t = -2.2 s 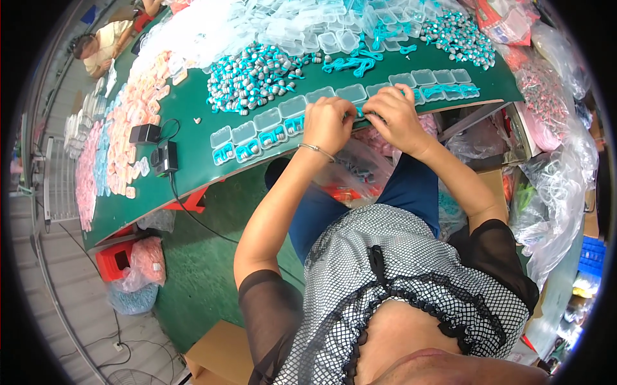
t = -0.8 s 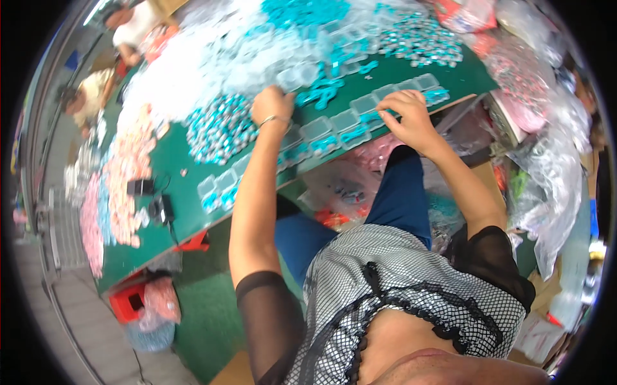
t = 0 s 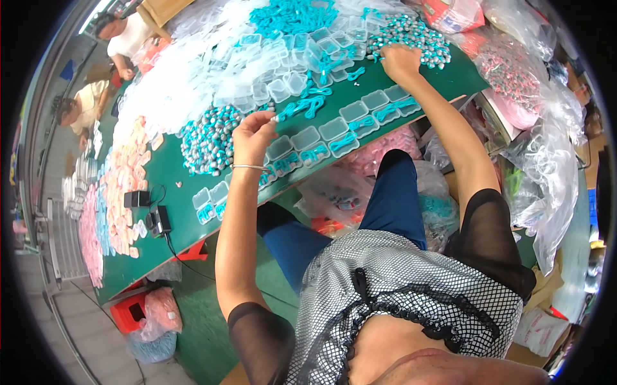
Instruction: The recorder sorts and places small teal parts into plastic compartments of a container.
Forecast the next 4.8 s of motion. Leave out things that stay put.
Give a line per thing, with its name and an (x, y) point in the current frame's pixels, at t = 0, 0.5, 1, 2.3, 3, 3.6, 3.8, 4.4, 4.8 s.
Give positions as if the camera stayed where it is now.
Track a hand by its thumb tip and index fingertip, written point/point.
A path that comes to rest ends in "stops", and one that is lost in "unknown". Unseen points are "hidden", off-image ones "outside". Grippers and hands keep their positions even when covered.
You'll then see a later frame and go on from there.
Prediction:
teal and gray earplug: (275, 119) (298, 132) (328, 149) hidden hidden hidden hidden hidden hidden
teal and gray earplug: hidden hidden hidden hidden hidden (300, 124) (319, 123) hidden hidden
teal and gray earplug: hidden hidden hidden hidden hidden (378, 55) (385, 70) hidden hidden
left hand: (272, 121)/(272, 115) (296, 136)/(294, 131) (334, 151)/(336, 145) (333, 150)/(332, 146) (263, 120)/(259, 117) (298, 129)/(298, 124) (316, 126)/(315, 121) (355, 127)/(352, 124) (357, 130)/(357, 131)
right hand: (386, 58)/(388, 57) (389, 63)/(386, 58) (387, 64)/(389, 63) (357, 142)/(355, 138) (398, 78)/(395, 75) (384, 54)/(379, 50) (388, 73)/(388, 65) (377, 125)/(375, 120) (376, 126)/(375, 123)

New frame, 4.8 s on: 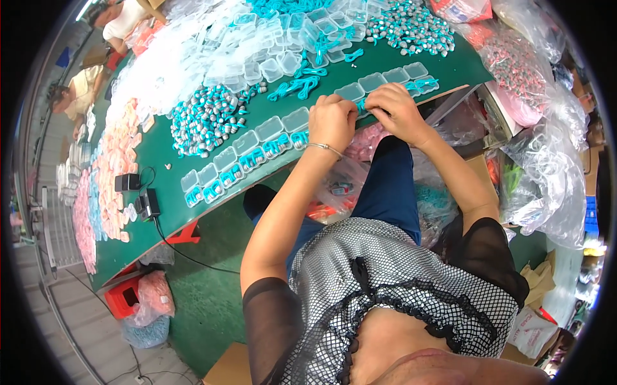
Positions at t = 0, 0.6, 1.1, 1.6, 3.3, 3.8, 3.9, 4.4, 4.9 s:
teal and gray earplug: hidden hidden hidden hidden (393, 71) (399, 73) (398, 74) (391, 89) hidden
teal and gray earplug: hidden hidden hidden hidden hidden (259, 107) (257, 104) (343, 101) hidden
left hand: (353, 113)/(353, 113) (352, 116)/(350, 107) (345, 118)/(353, 106) (347, 119)/(357, 108) (246, 106)/(254, 103) (254, 112)/(255, 106) (256, 110)/(251, 103) (358, 102)/(353, 93) (376, 100)/(372, 99)
right hand: (373, 110)/(372, 105) (372, 110)/(371, 104) (380, 79)/(379, 74) (373, 41)/(371, 35) (397, 71)/(390, 65) (403, 70)/(397, 68) (403, 72)/(397, 70) (397, 94)/(396, 86) (393, 101)/(393, 94)

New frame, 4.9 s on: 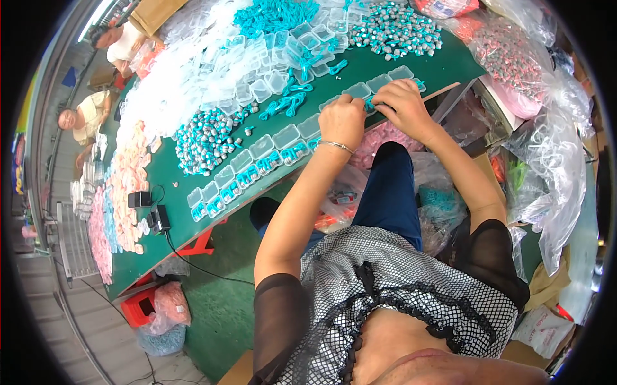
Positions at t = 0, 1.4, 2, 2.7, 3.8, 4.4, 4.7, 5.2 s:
teal and gray earplug: hidden hidden hidden hidden (315, 102) (372, 94) hidden hidden
teal and gray earplug: hidden hidden hidden hidden hidden (391, 77) (394, 90) hidden
left hand: (362, 110)/(358, 109) (368, 114)/(366, 109) (364, 112)/(364, 109) (249, 131)/(248, 128) (312, 110)/(306, 101) (371, 97)/(371, 92) (382, 97)/(383, 95) (382, 99)/(382, 101)
right hand: (379, 109)/(378, 102) (384, 104)/(383, 98) (385, 104)/(383, 99) (390, 96)/(388, 91) (383, 60)/(393, 60) (399, 80)/(400, 77) (403, 96)/(404, 90) (399, 98)/(399, 94)

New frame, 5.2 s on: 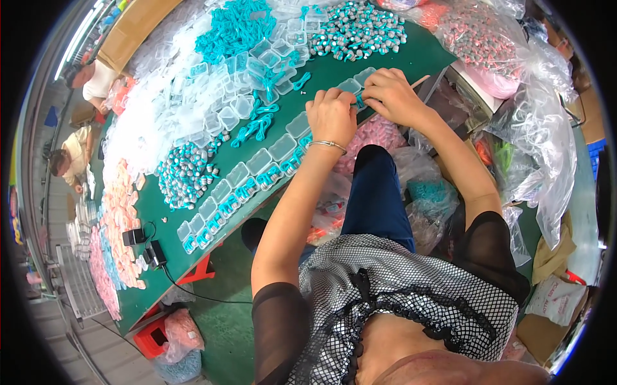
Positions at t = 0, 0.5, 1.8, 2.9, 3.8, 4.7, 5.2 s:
teal and gray earplug: hidden hidden hidden (350, 55) (389, 78) (382, 85) hidden
left hand: (352, 107)/(352, 108) (351, 107)/(348, 105) (359, 113)/(348, 93) (216, 172)/(220, 166) (318, 118)/(309, 114) (372, 95)/(371, 89) (381, 100)/(373, 88)
right hand: (370, 102)/(369, 98) (371, 101)/(370, 97) (375, 70)/(368, 65) (349, 61)/(348, 55) (397, 81)/(396, 76) (393, 92)/(391, 87) (400, 90)/(393, 81)

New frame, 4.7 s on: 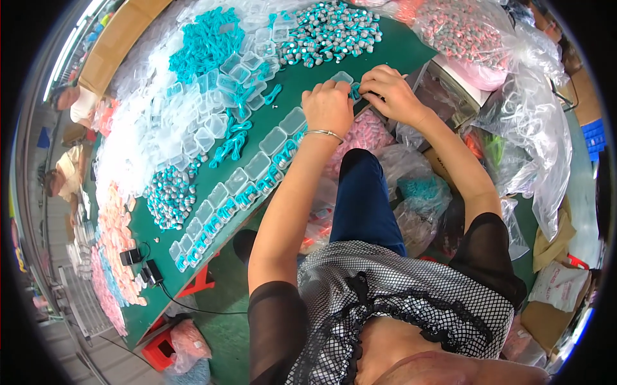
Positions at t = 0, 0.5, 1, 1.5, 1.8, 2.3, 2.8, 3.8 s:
clear hinged plastic case: (347, 84) (351, 84) (353, 85) (358, 86) (360, 87) (363, 91) (365, 91) (350, 93)
left hand: (347, 101)/(345, 94) (357, 106)/(348, 94) (357, 106)/(350, 93) (357, 107)/(354, 91) (358, 108)/(357, 86) (357, 104)/(352, 74) (359, 98)/(354, 90) (349, 106)/(339, 91)
right hand: (368, 96)/(366, 91) (377, 93)/(368, 84) (381, 97)/(370, 87) (387, 99)/(374, 90) (380, 81)/(370, 73) (372, 87)/(368, 76) (370, 97)/(366, 85) (362, 97)/(358, 84)

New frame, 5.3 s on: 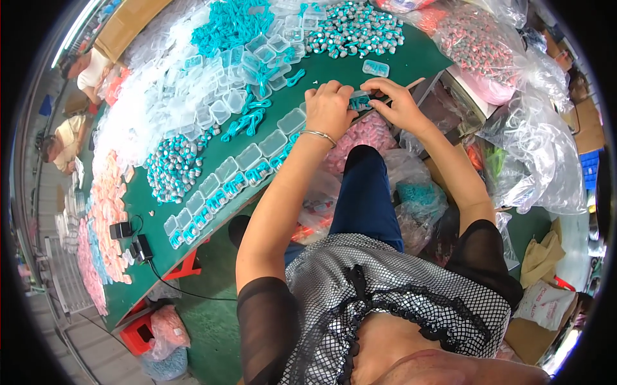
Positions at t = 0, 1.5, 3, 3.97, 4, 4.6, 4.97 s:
clear hinged plastic case: (360, 101) (363, 79) stops
clear hinged plastic case: hidden (326, 107) (331, 105) (340, 109) stops
left hand: (353, 115)/(351, 95) (325, 120)/(316, 95) (336, 127)/(323, 91) (337, 129)/(329, 102) stops
right hand: (373, 102)/(365, 87) (380, 85)/(371, 72) (341, 119)/(337, 116) (359, 115)/(351, 107) (358, 116)/(350, 109) (358, 118)/(344, 111) (353, 122)/(340, 119)

